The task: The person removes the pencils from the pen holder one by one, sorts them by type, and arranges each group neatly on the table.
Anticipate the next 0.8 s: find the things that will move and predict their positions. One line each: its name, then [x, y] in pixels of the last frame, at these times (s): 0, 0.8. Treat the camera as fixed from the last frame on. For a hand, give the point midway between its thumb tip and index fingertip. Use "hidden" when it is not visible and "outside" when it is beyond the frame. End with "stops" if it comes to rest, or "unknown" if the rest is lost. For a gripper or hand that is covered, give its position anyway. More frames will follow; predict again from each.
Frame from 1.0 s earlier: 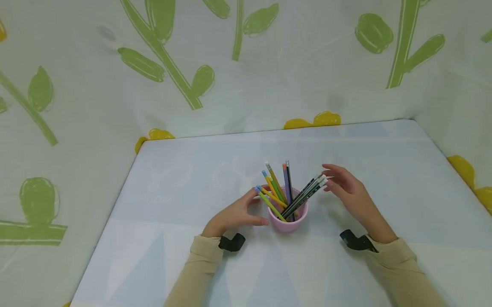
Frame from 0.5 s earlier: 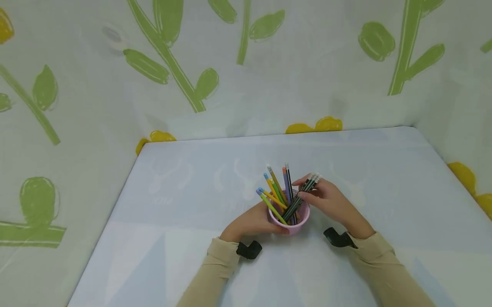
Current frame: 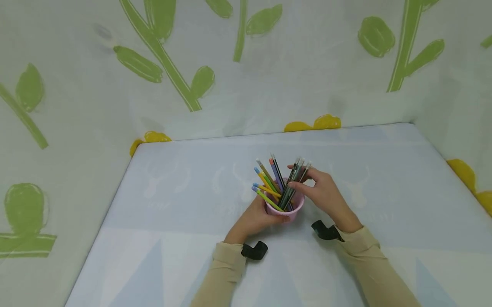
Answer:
right hand: [288, 178] [290, 192]

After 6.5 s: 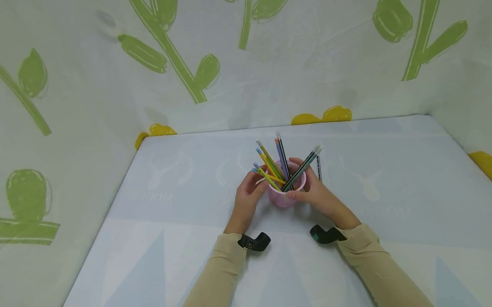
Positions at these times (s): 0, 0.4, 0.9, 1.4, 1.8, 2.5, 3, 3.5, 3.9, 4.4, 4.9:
yellow pencil with blue cap: [271, 178] [271, 180] [266, 175] [253, 168] [238, 166] [229, 174] [235, 177] [242, 179] [245, 180] [242, 179] [239, 175]
left hand: [266, 174] [268, 179] [257, 172] [240, 165] [222, 161] [216, 162] [228, 166] [243, 174] [247, 176] [243, 176] [238, 175]

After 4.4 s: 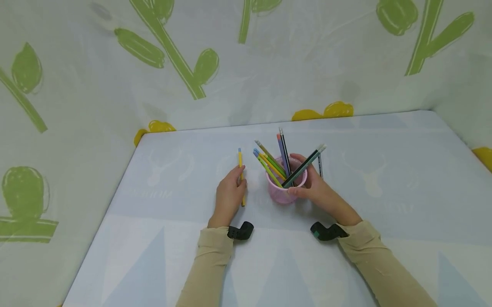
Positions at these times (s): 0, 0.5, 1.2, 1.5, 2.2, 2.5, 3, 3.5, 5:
teal striped pencil: [305, 166] [305, 166] [305, 166] [305, 166] [305, 166] [305, 166] [305, 166] [305, 166] [325, 159]
left hand: [243, 173] [238, 173] [232, 165] [233, 163] [247, 164] [257, 166] [271, 171] [279, 178] [281, 182]
right hand: [288, 171] [288, 171] [288, 171] [288, 171] [288, 172] [288, 171] [288, 171] [288, 173] [325, 144]

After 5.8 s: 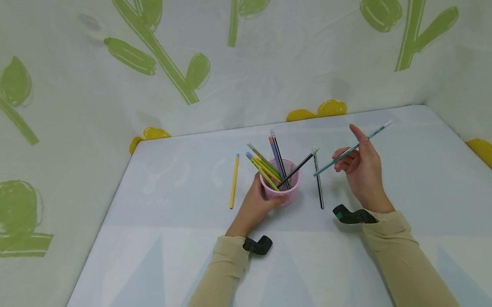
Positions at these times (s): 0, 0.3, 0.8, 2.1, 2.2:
teal striped pencil: [353, 148] [354, 153] [347, 162] [331, 173] [330, 174]
right hand: [356, 132] [357, 135] [345, 145] [329, 163] [329, 163]

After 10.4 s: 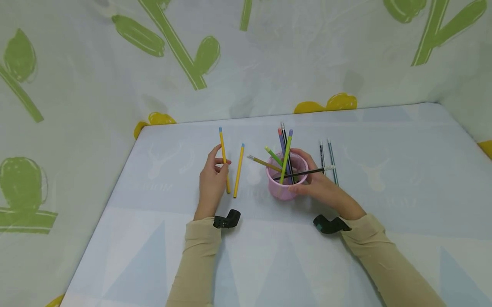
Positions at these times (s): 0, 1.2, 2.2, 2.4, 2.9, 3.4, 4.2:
yellow pencil with blue cap: [224, 160] [234, 166] [234, 168] [236, 163] stops
golden-brown pencil: [267, 165] [267, 165] [267, 165] [267, 165] [267, 165] [270, 169] [273, 176]
left hand: [222, 154] [235, 169] [236, 164] [236, 162] [245, 160] [260, 162] [268, 162]

